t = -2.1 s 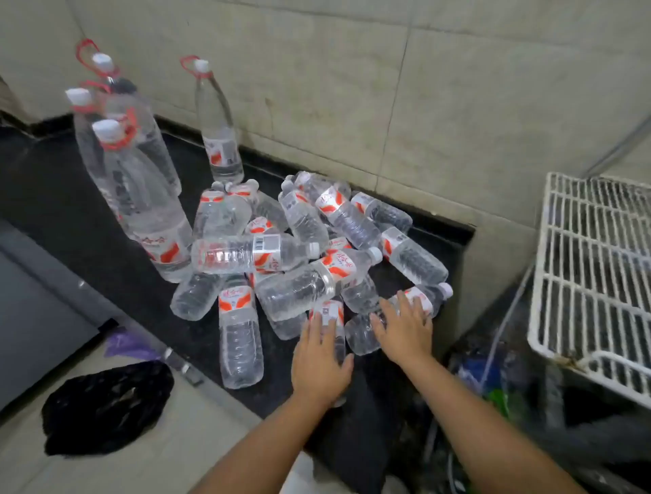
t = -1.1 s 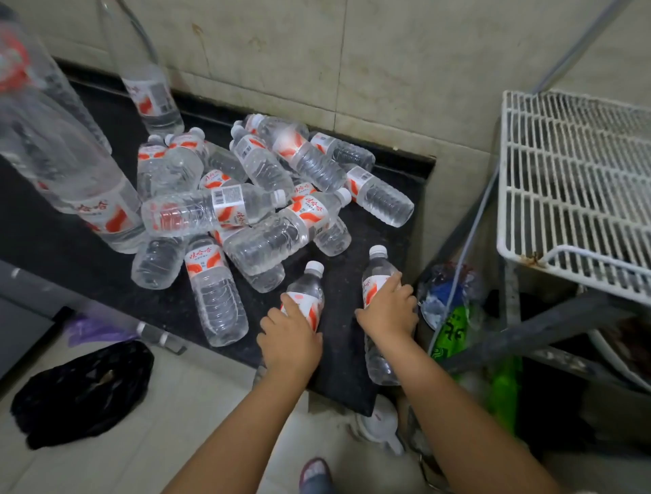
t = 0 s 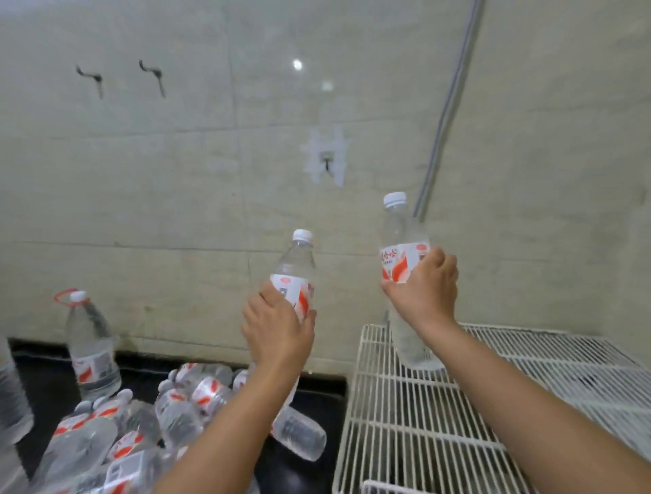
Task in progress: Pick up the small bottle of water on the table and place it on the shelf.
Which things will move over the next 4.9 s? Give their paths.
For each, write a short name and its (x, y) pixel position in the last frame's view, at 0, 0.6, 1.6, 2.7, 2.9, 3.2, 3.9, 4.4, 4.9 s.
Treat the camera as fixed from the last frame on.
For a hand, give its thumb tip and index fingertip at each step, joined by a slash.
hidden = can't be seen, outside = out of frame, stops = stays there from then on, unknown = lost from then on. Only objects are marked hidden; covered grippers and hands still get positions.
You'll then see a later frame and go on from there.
small water bottle with red and white label: (288, 311) (426, 283) (414, 285) (425, 286) (428, 285) stops
small water bottle with red and white label: (409, 280) (487, 287) (474, 287) (460, 285) stops
left hand: (310, 305)/(263, 285) (445, 284)/(409, 264) (430, 284)/(401, 276) (442, 309)/(412, 275) (442, 319)/(419, 275) (439, 316)/(419, 273) (357, 312)/(345, 293) (131, 452)/(113, 432) outside
right hand: (381, 278)/(425, 251) (468, 287)/(497, 265) (458, 291)/(482, 270) (453, 300)/(469, 279) (450, 311)/(472, 283) (451, 311)/(469, 282) (389, 308)/(392, 281) (176, 397)/(187, 377) (163, 476)/(186, 458)

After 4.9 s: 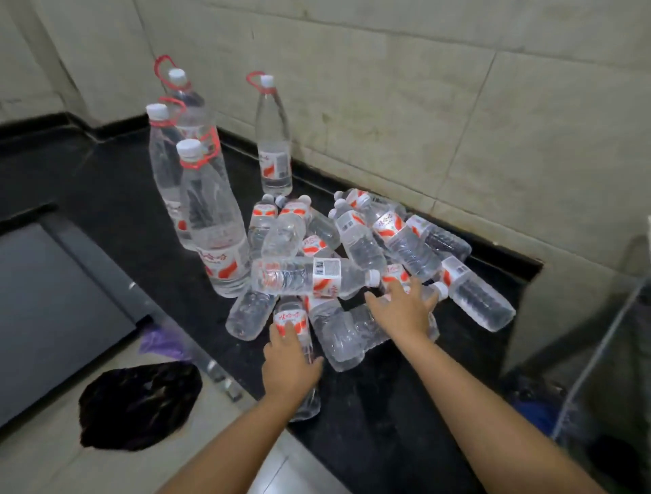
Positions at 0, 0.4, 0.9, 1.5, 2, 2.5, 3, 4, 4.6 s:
small water bottle with red and white label: (295, 351) (293, 384) (295, 401) (303, 378) (536, 169) outside outside outside outside
small water bottle with red and white label: (384, 318) (409, 421) (410, 424) (411, 399) outside outside outside outside outside
left hand: (320, 354)/(286, 319) (312, 399)/(287, 349) (320, 389)/(273, 352) (324, 367)/(281, 325) (530, 178)/(472, 119) outside outside outside outside
right hand: (368, 291)/(382, 282) (381, 404)/(385, 407) (377, 407)/(421, 379) (381, 376)/(428, 347) (632, 151)/outside unknown

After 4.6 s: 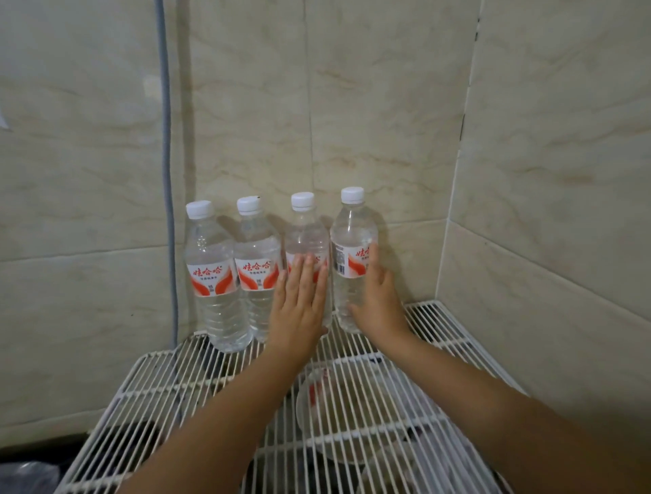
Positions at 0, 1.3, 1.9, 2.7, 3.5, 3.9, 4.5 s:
left hand: (322, 340)/(311, 252) (270, 311)/(247, 264) outside outside unknown
right hand: (345, 303)/(374, 236) (329, 326)/(341, 272) outside outside outside outside outside

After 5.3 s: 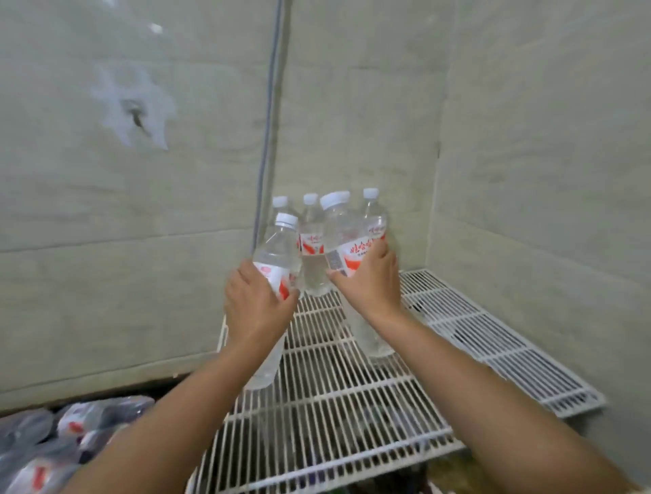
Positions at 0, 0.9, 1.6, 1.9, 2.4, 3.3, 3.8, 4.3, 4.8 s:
small water bottle with red and white label: (272, 297) (330, 270) (328, 273) (320, 279) (291, 262) (279, 258) (292, 256) stops
small water bottle with red and white label: (355, 273) (402, 265) (398, 267) (401, 267) (355, 249) (326, 255) stops
left hand: (290, 285)/(251, 270) (340, 272)/(307, 249) (343, 278)/(309, 246) (340, 275)/(293, 264) (307, 256)/(269, 250) (298, 289)/(267, 245) (309, 286)/(274, 244) (305, 290)/(270, 243) (269, 288)/(256, 262)
right hand: (326, 266)/(371, 239) (379, 269)/(412, 249) (378, 276)/(410, 252) (382, 276)/(415, 254) (340, 251)/(368, 230) (317, 284)/(338, 244) (315, 279)/(339, 250) (315, 280)/(335, 250) (309, 271)/(319, 240)

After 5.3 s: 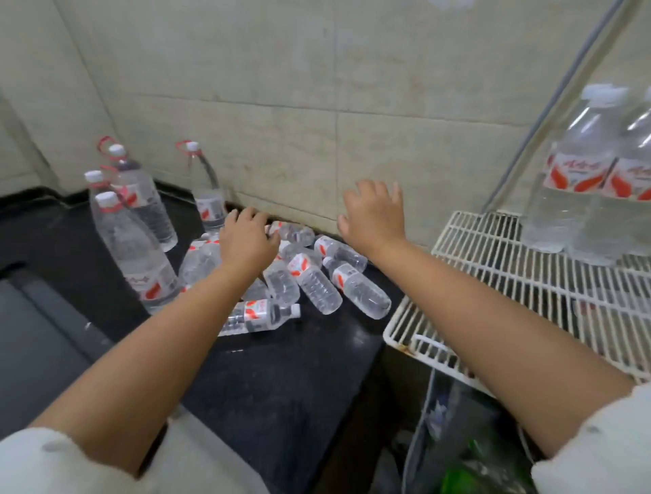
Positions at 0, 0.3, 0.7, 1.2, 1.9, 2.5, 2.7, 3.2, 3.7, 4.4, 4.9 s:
small water bottle with red and white label: hidden (159, 300) (170, 306) (172, 317) (189, 363) (191, 366) (192, 367) (198, 357) (259, 205) (617, 187) outside
small water bottle with red and white label: (249, 317) (249, 317) (251, 321) (250, 336) (279, 383) (296, 394) (295, 396) (291, 384) (354, 216) outside outside
left hand: (274, 229)/(263, 213) (190, 293)/(184, 278) (179, 318)/(169, 305) (184, 324)/(164, 305) (209, 364)/(187, 345) (203, 366)/(193, 339) (205, 368)/(196, 342) (215, 363)/(197, 342) (279, 214)/(249, 189) outside/(575, 157) outside/(632, 177)
right hand: (347, 218)/(352, 204) (239, 279)/(249, 269) (205, 317)/(231, 302) (219, 316)/(234, 331) (243, 376)/(284, 330) (254, 388)/(288, 353) (256, 388)/(288, 356) (258, 373)/(289, 347) (313, 194)/(365, 177) outside outside

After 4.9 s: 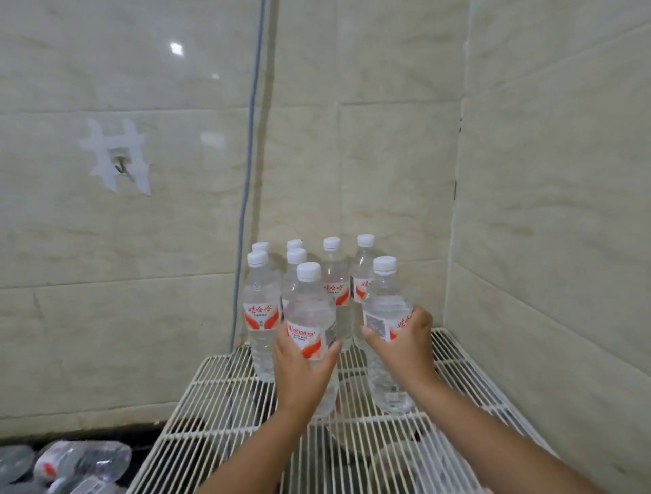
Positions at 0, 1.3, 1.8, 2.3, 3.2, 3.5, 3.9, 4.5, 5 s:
small water bottle with red and white label: (310, 339) (307, 349) (354, 310) (339, 314) (337, 308) (337, 308) (337, 308) hidden hidden
small water bottle with red and white label: (389, 334) (395, 339) (406, 305) (396, 309) (375, 306) (374, 306) (374, 306) hidden hidden
left hand: (339, 340)/(292, 312) (337, 351)/(284, 320) (377, 297)/(324, 280) (361, 312)/(318, 278) (345, 389)/(329, 301) (347, 385)/(338, 297) (311, 351)/(297, 306) outside outside
right hand: (362, 328)/(402, 306) (370, 343)/(415, 313) (384, 306)/(421, 292) (378, 313)/(407, 290) (362, 333)/(393, 290) (363, 332)/(391, 296) (353, 350)/(371, 316) outside outside

